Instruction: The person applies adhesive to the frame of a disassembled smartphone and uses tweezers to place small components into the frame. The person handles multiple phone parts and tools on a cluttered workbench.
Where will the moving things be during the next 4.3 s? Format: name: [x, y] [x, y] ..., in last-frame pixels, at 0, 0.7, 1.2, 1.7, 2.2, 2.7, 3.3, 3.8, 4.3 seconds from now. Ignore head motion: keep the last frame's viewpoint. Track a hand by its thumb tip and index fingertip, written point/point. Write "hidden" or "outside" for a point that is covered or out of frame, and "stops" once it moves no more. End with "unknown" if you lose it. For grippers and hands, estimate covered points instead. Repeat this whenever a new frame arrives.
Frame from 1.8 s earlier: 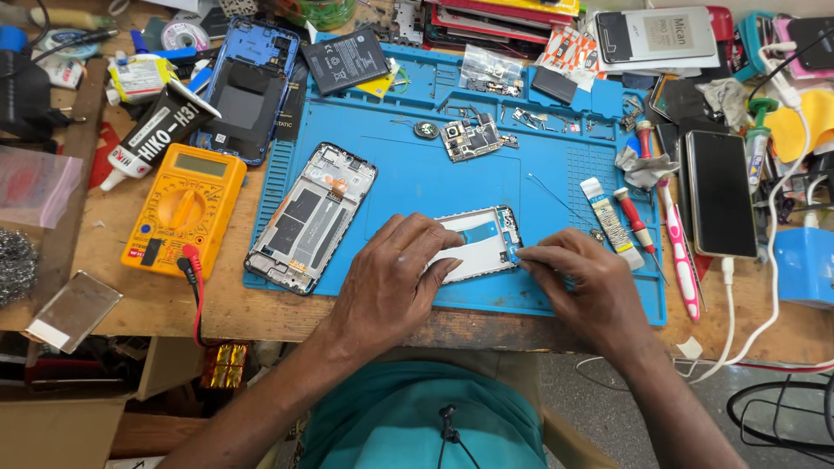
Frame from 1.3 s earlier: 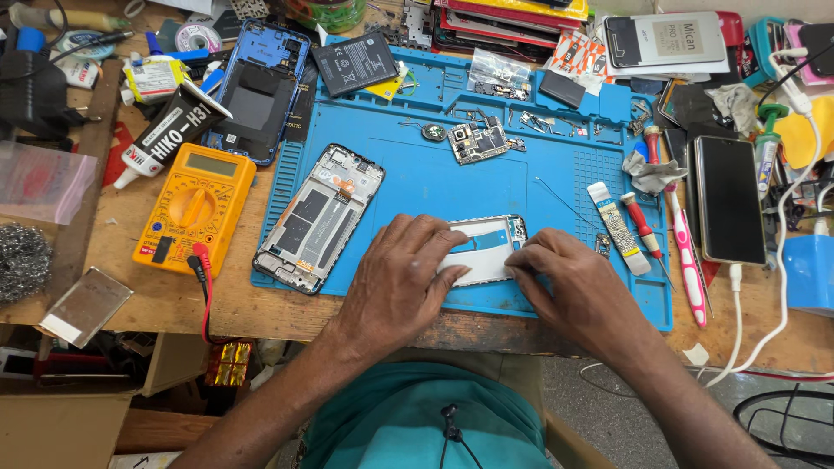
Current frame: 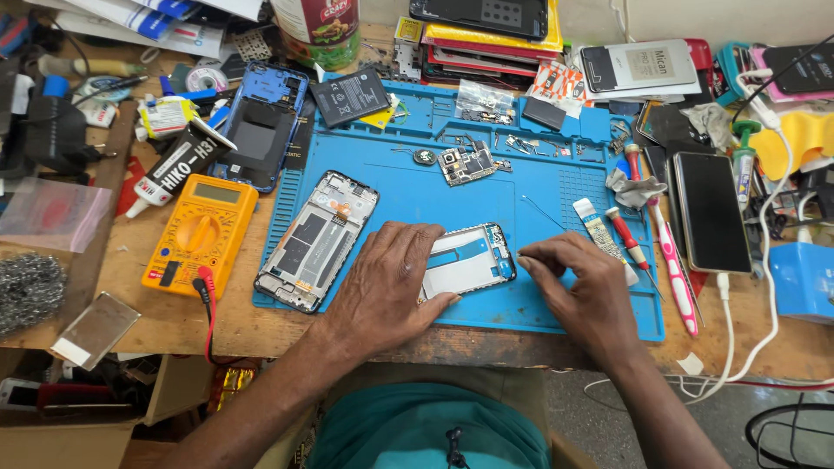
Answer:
white and black phone midframe: [450, 264] [443, 263] [442, 261] [441, 259] [445, 259] [445, 259] [447, 263] [464, 261] [468, 265]
tiny phone component: [519, 255] [498, 240] [498, 235] hidden hidden hidden hidden hidden hidden
left hand: [451, 300]/[436, 229] [450, 304]/[433, 233] [449, 304]/[432, 234] [450, 303]/[433, 234] [450, 303]/[434, 235] [450, 303]/[433, 233] [448, 303]/[436, 233] [459, 302]/[455, 231] [462, 304]/[458, 233]
right hand: [525, 266]/[523, 253] [504, 245]/[501, 233] [505, 244]/[503, 231] [503, 245]/[499, 233] [516, 261]/[503, 235] [522, 251]/[507, 230] [528, 243]/[518, 219] [520, 245]/[513, 230] [532, 244]/[520, 228]

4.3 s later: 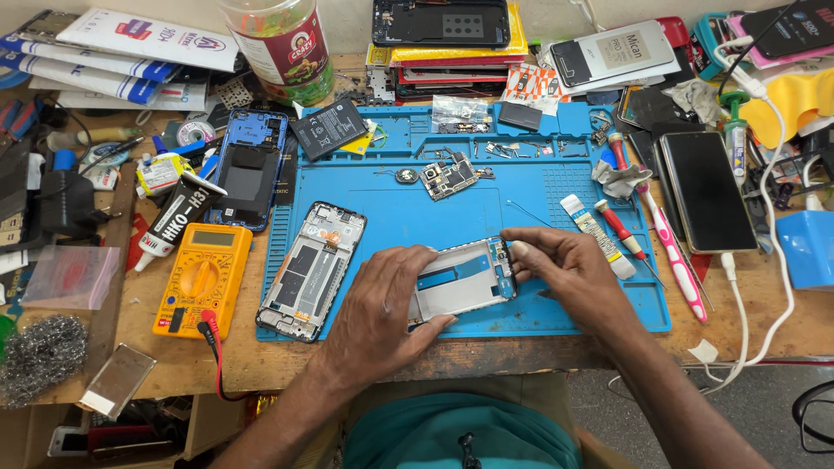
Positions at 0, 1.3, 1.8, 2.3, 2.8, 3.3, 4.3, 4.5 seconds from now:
white and black phone midframe: [451, 281] [440, 273] [440, 273] [442, 275] [444, 274] [439, 280] [429, 279] [428, 278]
left hand: [447, 321]/[432, 253] [481, 318]/[494, 260] [478, 311]/[492, 249] [465, 308]/[466, 237] [452, 318]/[442, 246] [441, 326]/[421, 258] stops
right hand: [515, 252]/[503, 236] [589, 283]/[587, 260] [585, 283]/[584, 259] [580, 285]/[583, 258] [558, 281]/[555, 263] [504, 271]/[499, 259] [497, 268]/[500, 260] [496, 263]/[504, 260]

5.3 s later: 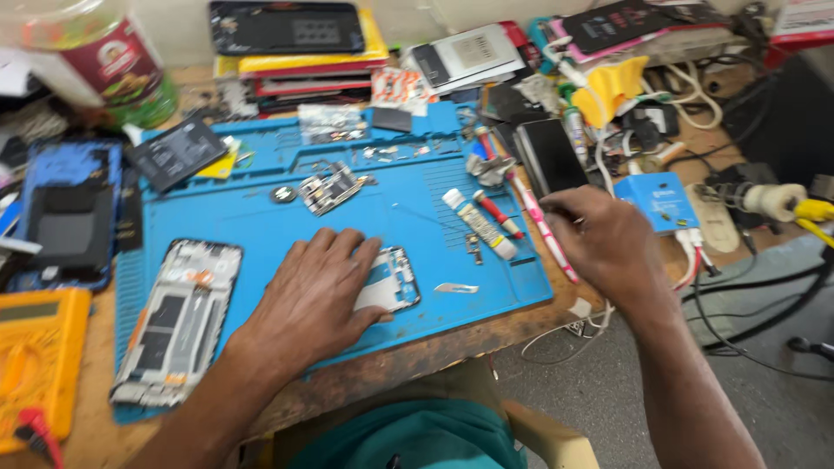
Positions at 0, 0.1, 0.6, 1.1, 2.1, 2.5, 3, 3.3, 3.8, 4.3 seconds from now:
white and black phone midframe: [358, 287] [358, 288] [345, 289] [346, 295] [334, 302] stops
metal tweezers: hidden hidden hidden hidden [473, 275] [447, 296] [444, 298] [444, 293] [442, 288] [443, 285]
left hand: [381, 317]/[377, 245] [382, 318]/[377, 249] [380, 320]/[367, 252] [381, 319]/[375, 252] [374, 331]/[362, 262] [372, 333]/[359, 262] [372, 334]/[359, 263] [371, 334]/[358, 265] [372, 334]/[359, 265] [371, 335]/[362, 270]
right hand: [546, 223]/[545, 204] [564, 219]/[559, 202] [516, 226]/[511, 202] [574, 248]/[569, 235] [441, 282]/[436, 258] [424, 299]/[408, 283] [424, 302]/[406, 286] [425, 298]/[409, 284] [424, 296]/[407, 281] [424, 291]/[409, 274]

